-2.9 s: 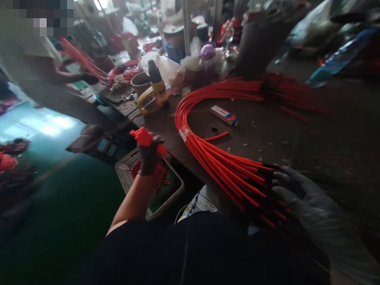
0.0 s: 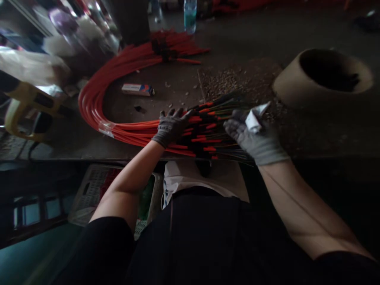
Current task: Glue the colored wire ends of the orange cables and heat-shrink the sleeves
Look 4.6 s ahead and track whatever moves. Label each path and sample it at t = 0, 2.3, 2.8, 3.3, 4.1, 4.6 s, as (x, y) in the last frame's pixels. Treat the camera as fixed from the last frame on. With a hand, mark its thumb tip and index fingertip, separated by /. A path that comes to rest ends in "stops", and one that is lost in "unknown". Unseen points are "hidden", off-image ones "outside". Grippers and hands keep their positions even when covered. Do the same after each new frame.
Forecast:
white glue tube: (256, 117) (260, 125) (230, 131) (214, 144) (213, 141) (216, 121)
orange cable with colored wire ends: hidden (207, 109) (183, 146) (177, 152) (182, 150) (181, 137)
left hand: (187, 124)/(191, 111) (241, 74)/(240, 78) (203, 170)/(179, 109) (197, 177)/(163, 112) (203, 172)/(182, 106) (185, 105)/(186, 99)
right hand: (250, 107)/(236, 111) (231, 118)/(208, 121) (215, 130)/(209, 125) (203, 138)/(196, 137) (201, 136)/(197, 134) (207, 115)/(198, 122)

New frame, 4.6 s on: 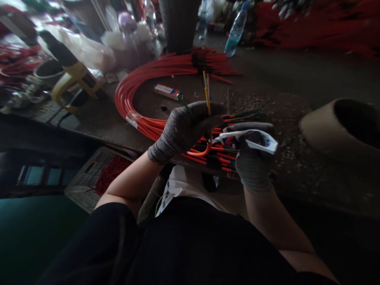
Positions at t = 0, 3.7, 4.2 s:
white glue tube: (248, 139) (287, 171) (324, 164)
orange cable with colored wire ends: (209, 144) (226, 169) (226, 169)
orange cable with colored wire ends: hidden (245, 150) (266, 129)
left hand: (226, 116)/(225, 111) (241, 156)/(242, 150) (273, 141)/(276, 124)
right hand: (241, 131)/(227, 135) (285, 158)/(258, 154) (306, 151)/(288, 136)

